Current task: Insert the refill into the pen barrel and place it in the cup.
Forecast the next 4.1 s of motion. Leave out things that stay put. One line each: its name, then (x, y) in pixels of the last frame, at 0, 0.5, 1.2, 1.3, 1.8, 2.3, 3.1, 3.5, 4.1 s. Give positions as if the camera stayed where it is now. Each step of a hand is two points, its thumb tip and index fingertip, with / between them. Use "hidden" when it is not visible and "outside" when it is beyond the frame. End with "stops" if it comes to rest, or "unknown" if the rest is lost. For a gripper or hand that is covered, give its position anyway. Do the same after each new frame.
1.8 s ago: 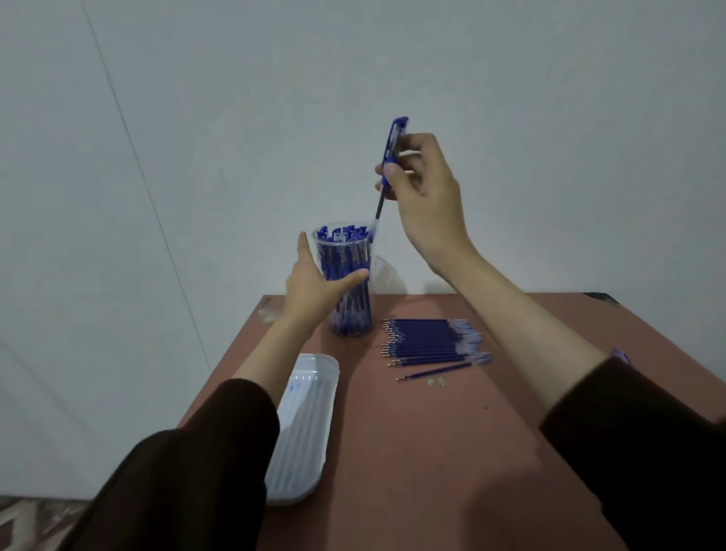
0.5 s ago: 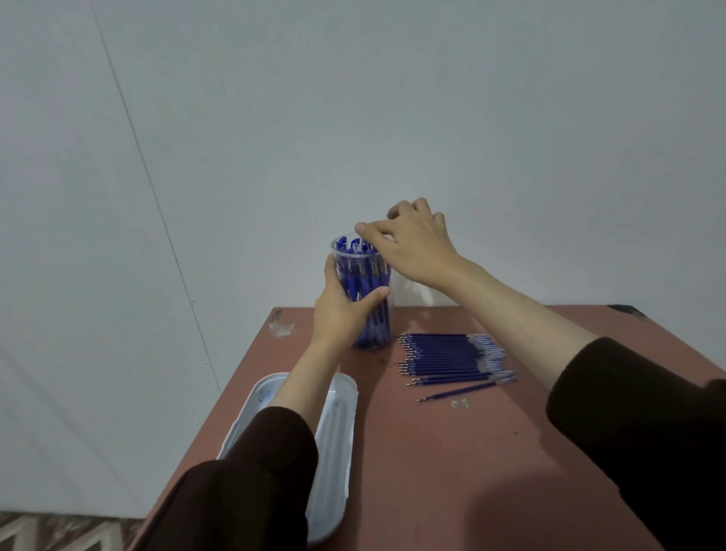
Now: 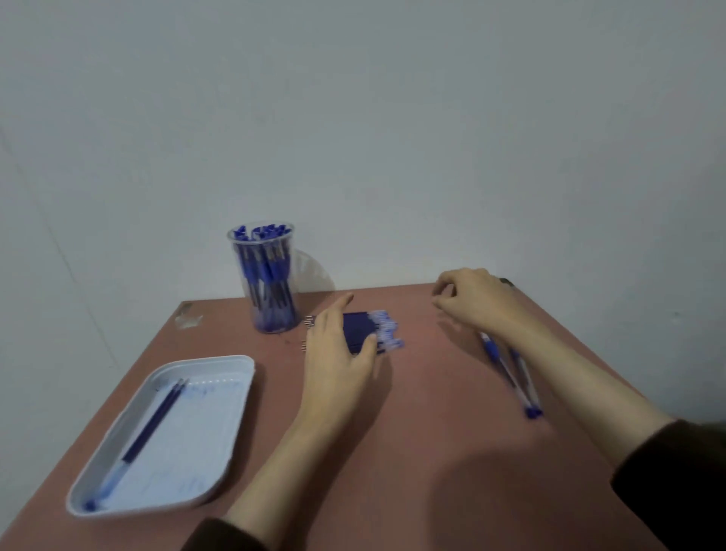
blue gel pen with clear barrel: (526, 382) (529, 372) (367, 361) (371, 361) (383, 361) (410, 342) (370, 373) (347, 351) (357, 339)
clear pen cap with blue clip: hidden hidden (327, 357) (330, 358) (335, 357) (360, 377) (383, 421) stops
small metal pen tip cone: hidden hidden hidden hidden hidden (383, 330) (331, 331) (327, 337) (341, 328)
left hand: (372, 337)/(352, 293) (391, 360)/(391, 314) (332, 355)/(342, 333) (335, 356)/(345, 336) (341, 350)/(349, 346) (352, 360)/(356, 366) (346, 333)/(359, 321) (337, 333)/(345, 338) (339, 337)/(326, 309)
right hand: (441, 296)/(432, 294) (519, 336)/(522, 335) (343, 361)/(332, 352) (347, 358)/(337, 352) (345, 354)/(335, 347) (397, 342)/(386, 325) (345, 343)/(349, 373) (338, 347)/(328, 352) (350, 337)/(345, 341)

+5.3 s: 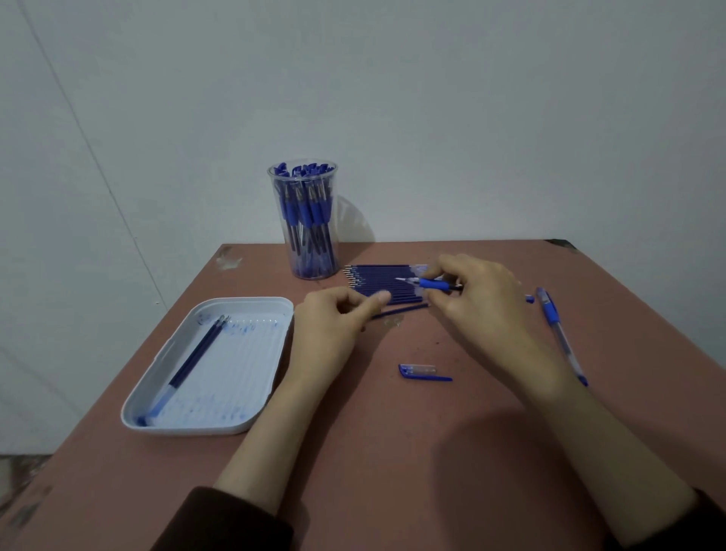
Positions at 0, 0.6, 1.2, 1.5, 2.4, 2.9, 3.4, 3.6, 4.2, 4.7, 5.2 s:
blue gel pen with clear barrel: (449, 286) (453, 286) (429, 295) (480, 274) (453, 291) (421, 304) stops
small metal pen tip cone: (380, 298) (400, 341) stops
blue ink refill: (406, 279) (410, 276) (389, 291) (395, 275) (391, 308) hidden hidden hidden hidden hidden hidden
blue ink refill: (189, 365) (189, 365) (189, 365) (189, 365) (189, 365) (209, 345) (228, 326) (277, 303) (326, 272) (335, 275) (336, 278)
left hand: (387, 289)/(377, 316) (403, 349)/(418, 321) (381, 288)/(384, 286) (348, 278)/(353, 273) (357, 304)/(362, 295) (227, 316)/(235, 305) (212, 327)/(199, 332) (277, 263)/(281, 278) (315, 265)/(306, 248) (323, 268)/(313, 253) (323, 270)/(312, 258)
right hand: (428, 286)/(423, 282) (428, 283)/(426, 277) (402, 300)/(397, 291) (474, 280)/(455, 276) (444, 290)/(427, 285) (406, 310)/(393, 302) (407, 312)/(392, 303) (411, 307)/(395, 300) stops

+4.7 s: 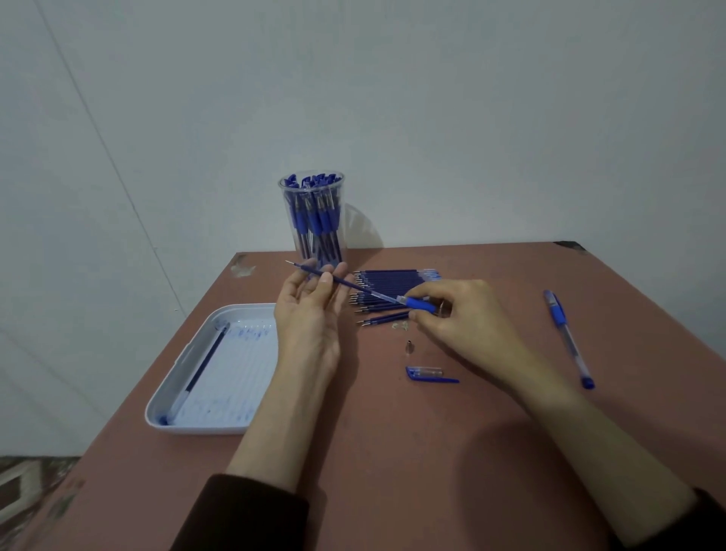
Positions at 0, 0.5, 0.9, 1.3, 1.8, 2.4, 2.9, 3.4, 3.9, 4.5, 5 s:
blue gel pen with clear barrel: (429, 307) (429, 307) (425, 305) (456, 298) (429, 289) (426, 302) (414, 292) (412, 286) (416, 288) (441, 330) (464, 308)
small metal pen tip cone: (410, 347) (410, 347) (410, 347) (415, 335) (404, 314) (390, 288) (395, 279) (397, 274) (399, 275) (397, 282) (434, 255)
blue ink refill: (343, 282) (344, 284) (379, 284) (431, 246) (409, 275) hidden hidden hidden hidden hidden hidden
left hand: (332, 274)/(321, 261) (332, 277)/(321, 265) (373, 282)/(369, 268) (424, 334)/(424, 321) (380, 287)/(381, 275) (393, 295)/(388, 270) (394, 270)/(404, 277) (399, 268)/(411, 271) (399, 264)/(402, 276) (399, 276)/(407, 282) (439, 388)/(440, 370)
right hand: (414, 311)/(401, 303) (413, 311)/(400, 301) (407, 307)/(400, 298) (427, 269)/(420, 264) (410, 290)/(405, 286) (404, 303)/(396, 295) (397, 292)/(386, 286) (400, 290)/(387, 285) (401, 291)/(390, 286) (395, 295)/(383, 308) (430, 271)/(424, 275)

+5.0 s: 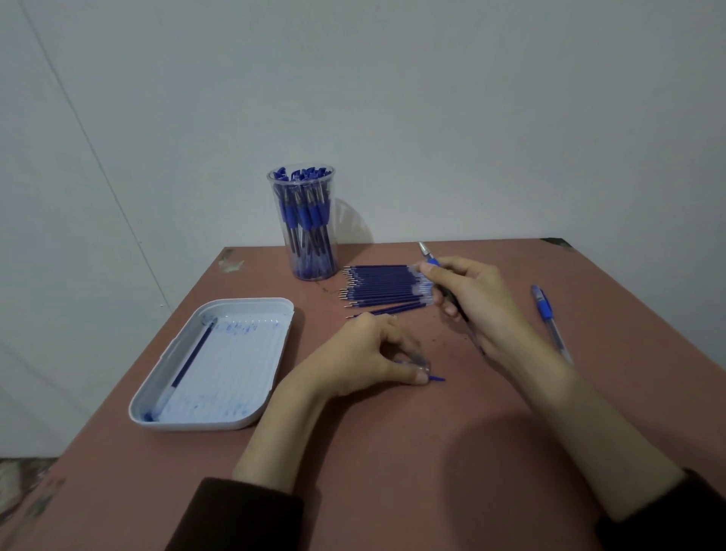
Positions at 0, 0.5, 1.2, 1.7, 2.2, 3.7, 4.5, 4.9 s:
blue gel pen with clear barrel: (454, 302) (434, 296) (434, 307) (443, 300) (389, 229) hidden hidden hidden
blue gel pen with clear barrel: (554, 329) (554, 329) (554, 329) (554, 329) (554, 329) (554, 329) (469, 291) (417, 313)
clear pen cap with blue clip: (421, 371) (364, 301) (403, 303) (413, 300) (369, 180) hidden hidden hidden
clear pen cap with blue clip: (539, 298) (539, 298) (539, 298) (539, 298) (539, 298) (539, 298) (416, 283) (370, 311)
small metal pen tip cone: (424, 249) (392, 293) hidden hidden hidden hidden hidden hidden
left hand: (428, 381)/(430, 364) (382, 304)/(378, 291) (409, 319)/(411, 286) (396, 307)/(396, 282) (304, 225)/(278, 181) (307, 215)/(272, 174) (376, 293)/(382, 262) (366, 315)/(389, 287)
right hand: (420, 265)/(414, 269) (404, 289)/(398, 293) (379, 296)/(396, 316) (389, 292)/(389, 274) (370, 190)/(365, 186) (340, 177)/(340, 168) (433, 289)/(412, 281) (378, 306)/(375, 296)

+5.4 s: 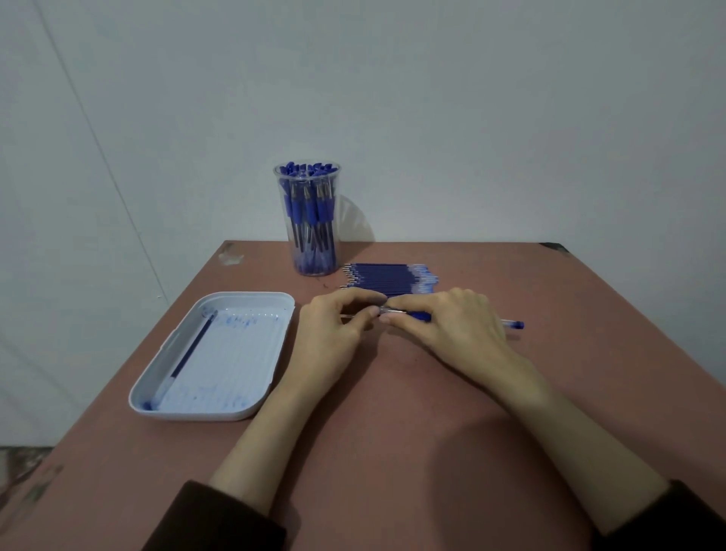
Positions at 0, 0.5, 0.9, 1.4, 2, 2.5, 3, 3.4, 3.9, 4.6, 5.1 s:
blue gel pen with clear barrel: (430, 317) (450, 298) (418, 325) (379, 289) (420, 293) (426, 292) (458, 293) (474, 292) (475, 291) (448, 298) (436, 299)
clear pen cap with blue clip: (361, 314) (411, 357) stops
small metal pen tip cone: hidden (415, 280) (381, 278) (371, 280) (366, 287) (386, 325) (384, 338) stops
blue ink refill: hidden hidden hidden hidden (392, 280) (396, 278) (387, 284) (386, 279) (390, 303) hidden hidden
blue ink refill: (184, 359) (184, 359) (184, 359) (184, 359) (184, 359) (184, 359) (184, 359) (184, 359) (184, 359) (199, 339) (209, 325)
left hand: (374, 308)/(387, 296) (395, 338)/(409, 338) (385, 289)/(399, 277) (373, 272)/(373, 256) (372, 292)/(367, 274) (395, 315)/(391, 291) (350, 279)/(354, 276) (348, 289)/(357, 281) (354, 298)/(365, 290) (249, 285)/(260, 277) (189, 323)/(173, 319)
right hand: (380, 310)/(376, 296) (428, 300)/(429, 290) (396, 293)/(391, 314) (378, 293)/(367, 289) (406, 292)/(404, 291) (408, 292)/(406, 288) (442, 299)/(440, 297) (464, 293)/(455, 295) (459, 293)/(453, 297) (428, 299)/(420, 297) (425, 301)/(416, 293)

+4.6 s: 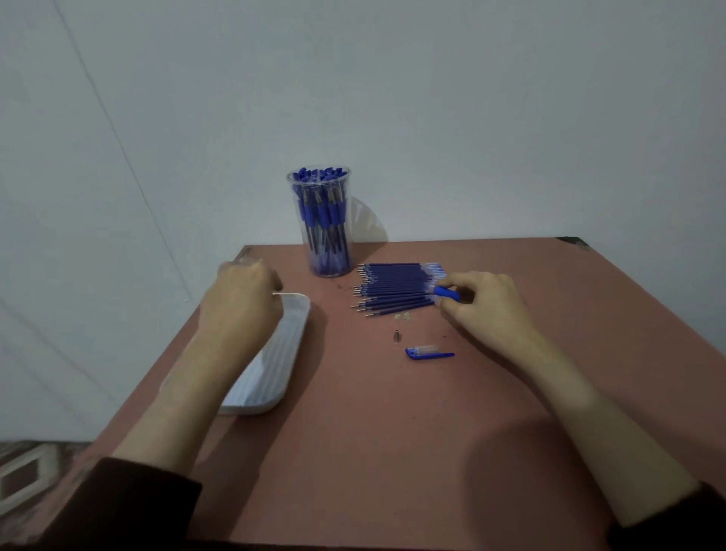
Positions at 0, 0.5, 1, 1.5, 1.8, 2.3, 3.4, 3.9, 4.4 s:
blue gel pen with clear barrel: (453, 294) (447, 293) (435, 293) (431, 301) (430, 300) (466, 285) (440, 298) (432, 294) (431, 295)
small metal pen tip cone: (397, 336) (397, 336) (397, 336) (397, 336) (397, 336) (407, 318) (401, 286) (394, 281) (400, 258)
blue ink refill: (218, 339) (226, 327) (358, 284) (358, 264) (357, 268) (446, 225) hidden hidden hidden
left hand: (265, 287)/(275, 279) (211, 324)/(196, 321) (350, 264)/(347, 248) (360, 266)/(356, 252) (357, 268)/(352, 256) (415, 325)/(417, 311) (407, 290)/(402, 258) (403, 282)/(389, 261) (404, 264)/(411, 265)
right hand: (439, 297)/(431, 295) (435, 299)/(426, 291) (421, 297)/(414, 294) (420, 305)/(412, 304) (417, 304)/(408, 304) (448, 254)/(431, 255) (417, 297)/(406, 297) (409, 292)/(410, 293) (414, 269)/(405, 284)

